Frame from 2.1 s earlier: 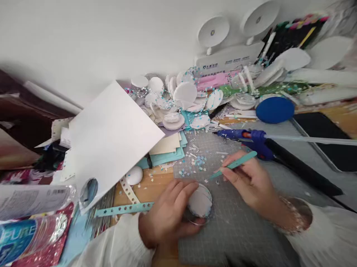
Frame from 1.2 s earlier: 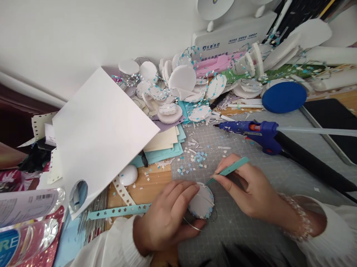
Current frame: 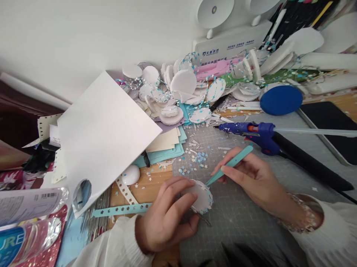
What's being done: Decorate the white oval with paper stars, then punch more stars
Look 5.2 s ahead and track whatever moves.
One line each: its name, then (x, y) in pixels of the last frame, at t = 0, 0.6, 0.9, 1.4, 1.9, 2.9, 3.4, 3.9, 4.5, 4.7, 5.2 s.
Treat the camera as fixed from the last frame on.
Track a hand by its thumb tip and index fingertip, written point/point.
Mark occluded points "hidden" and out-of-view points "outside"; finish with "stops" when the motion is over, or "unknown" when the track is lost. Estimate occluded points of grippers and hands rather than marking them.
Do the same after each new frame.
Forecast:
white oval decorated with paper stars: (201, 197) (201, 197) (201, 197) (203, 199) (202, 200) (194, 193) (196, 196) (197, 197) (197, 199) (205, 215) (205, 216)
teal tweezers: (230, 165) (229, 167) (226, 169) (226, 167) (224, 168) (235, 169) (258, 171) (220, 172) (227, 168) (221, 171) (227, 169)
left hand: (192, 211)/(198, 195) (191, 209)/(200, 198) (193, 210)/(200, 197) (194, 215)/(200, 198) (197, 219)/(201, 198) (192, 209)/(194, 181) (196, 211)/(196, 180) (198, 214)/(196, 176) (177, 190)/(188, 180) (189, 203)/(200, 196) (181, 185)/(189, 183)
right hand: (221, 166)/(223, 166) (218, 171)/(220, 171) (216, 172)/(219, 172) (216, 169)/(220, 170) (213, 171)/(218, 172) (223, 168)/(224, 169) (233, 167)/(243, 169) (209, 174)/(214, 173) (213, 169)/(220, 171) (209, 172)/(214, 174) (213, 170)/(220, 172)

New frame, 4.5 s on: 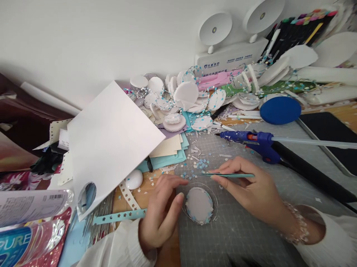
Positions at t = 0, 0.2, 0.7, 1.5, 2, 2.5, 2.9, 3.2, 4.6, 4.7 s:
white oval decorated with paper stars: (199, 205) (206, 221) stops
teal tweezers: (228, 175) (222, 178) (228, 175) (221, 178) (221, 176) (216, 179) stops
left hand: (179, 195)/(190, 186) (191, 208)/(202, 202) (183, 190)/(191, 189) (185, 190)/(188, 194) (175, 183)/(175, 183) (175, 184)/(176, 186) (175, 184)/(176, 186) (176, 184)/(176, 187) (187, 191)/(188, 194) (186, 190)/(189, 193)
right hand: (215, 176)/(221, 178) (211, 179)/(215, 181) (214, 176)/(221, 178) (214, 181)/(225, 182) (210, 178)/(218, 178) (205, 179)/(208, 180) (206, 179)/(210, 180) (206, 180)/(210, 183) (208, 180)/(222, 184) (209, 179)/(222, 182)

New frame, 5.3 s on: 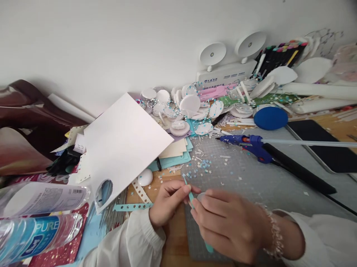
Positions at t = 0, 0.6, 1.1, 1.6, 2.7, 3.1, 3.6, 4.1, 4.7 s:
teal tweezers: (195, 208) (179, 201) (181, 204) (185, 206) (186, 207) (185, 209) (186, 207) (218, 200) (244, 161)
blue hot glue gun: (249, 143) (249, 143) (255, 132) (236, 162) (247, 148) (242, 144) stops
left hand: (189, 185)/(192, 203) (181, 176)/(183, 193) (187, 179)/(187, 199) (193, 183)/(192, 205) (195, 185)/(193, 207) (190, 184)/(195, 204) (185, 179)/(192, 194) (186, 184)/(190, 199) (208, 212)/(192, 166)
right hand: (200, 226)/(202, 231) (270, 161)/(278, 151) (243, 146)/(253, 142) (231, 174)/(242, 182) (236, 155)/(244, 155) (237, 153)/(244, 154) (219, 190)/(208, 187) (211, 190)/(195, 185) (228, 167)/(228, 164)

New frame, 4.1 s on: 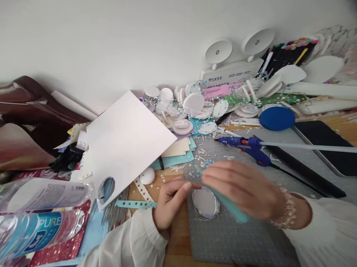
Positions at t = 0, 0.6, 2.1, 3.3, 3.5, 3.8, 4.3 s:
white oval decorated with paper stars: (204, 202) (204, 202) (211, 197) stops
teal tweezers: (224, 200) (250, 162) (271, 183) (255, 174) (254, 176) (246, 174) (242, 171)
left hand: (190, 183)/(193, 199) (210, 212)/(195, 166) (210, 211)/(209, 179) (212, 212)/(213, 182) (211, 213)/(211, 182) stops
right hand: (216, 190)/(200, 185) (233, 167)/(233, 164) (245, 188)/(246, 183) (239, 181)/(239, 178) (237, 184)/(236, 179) (234, 179)/(234, 178) (230, 175)/(231, 174)

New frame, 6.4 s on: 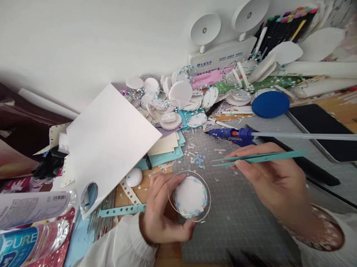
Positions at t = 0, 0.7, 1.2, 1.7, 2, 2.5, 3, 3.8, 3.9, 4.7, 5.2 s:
white oval decorated with paper stars: (191, 197) (200, 204) (200, 204) (203, 210) stops
teal tweezers: (261, 157) (228, 165) (237, 167) (265, 163) (237, 163) (240, 162) (250, 173) (241, 196) (242, 196) (241, 171) (243, 172)
left hand: (195, 216)/(188, 177) (208, 231)/(197, 188) (209, 233)/(197, 188) (212, 247)/(198, 186) (182, 187)/(188, 179) (182, 182)/(187, 175) (204, 171)/(200, 175) (197, 168)/(199, 175) (195, 165)/(197, 171) (184, 158)/(185, 161) (199, 183)/(201, 194)
right hand: (237, 162)/(239, 158) (217, 166)/(217, 167) (220, 169)/(224, 169) (238, 165)/(250, 164) (219, 167)/(228, 167) (223, 166)/(231, 166) (227, 176)/(237, 176) (231, 191)/(225, 197) (232, 190)/(226, 197) (230, 170)/(238, 177) (231, 171)/(240, 178)

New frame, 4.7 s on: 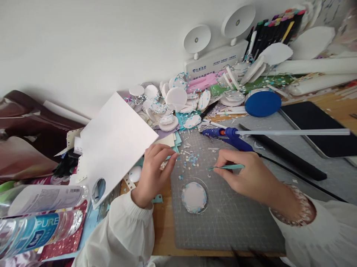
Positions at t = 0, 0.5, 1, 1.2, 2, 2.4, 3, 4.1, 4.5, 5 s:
teal tweezers: (228, 167) (229, 167) (232, 167) (225, 174) (217, 172) (215, 174) (219, 175) (159, 200) (161, 199) (163, 199)
blue hot glue gun: (225, 135) (225, 135) (225, 135) (225, 135) (225, 135) (225, 135) (225, 135) (225, 135) (232, 126) (229, 143)
left hand: (176, 156)/(178, 158) (188, 177)/(192, 187) (178, 169)/(182, 170) (182, 175)/(185, 173) (184, 178)/(186, 181) (185, 180)/(188, 182) (179, 175)/(186, 183) (169, 172)/(165, 191) (171, 172)/(168, 191) (176, 175)/(170, 194)
right hand: (218, 166)/(224, 172) (219, 167)/(225, 173) (217, 167)/(224, 172) (212, 175)/(215, 178) (206, 177)/(214, 175) (203, 176)/(213, 176) (207, 172)/(208, 176) (233, 151)/(240, 140) (233, 140)/(236, 138) (222, 156)/(234, 153)

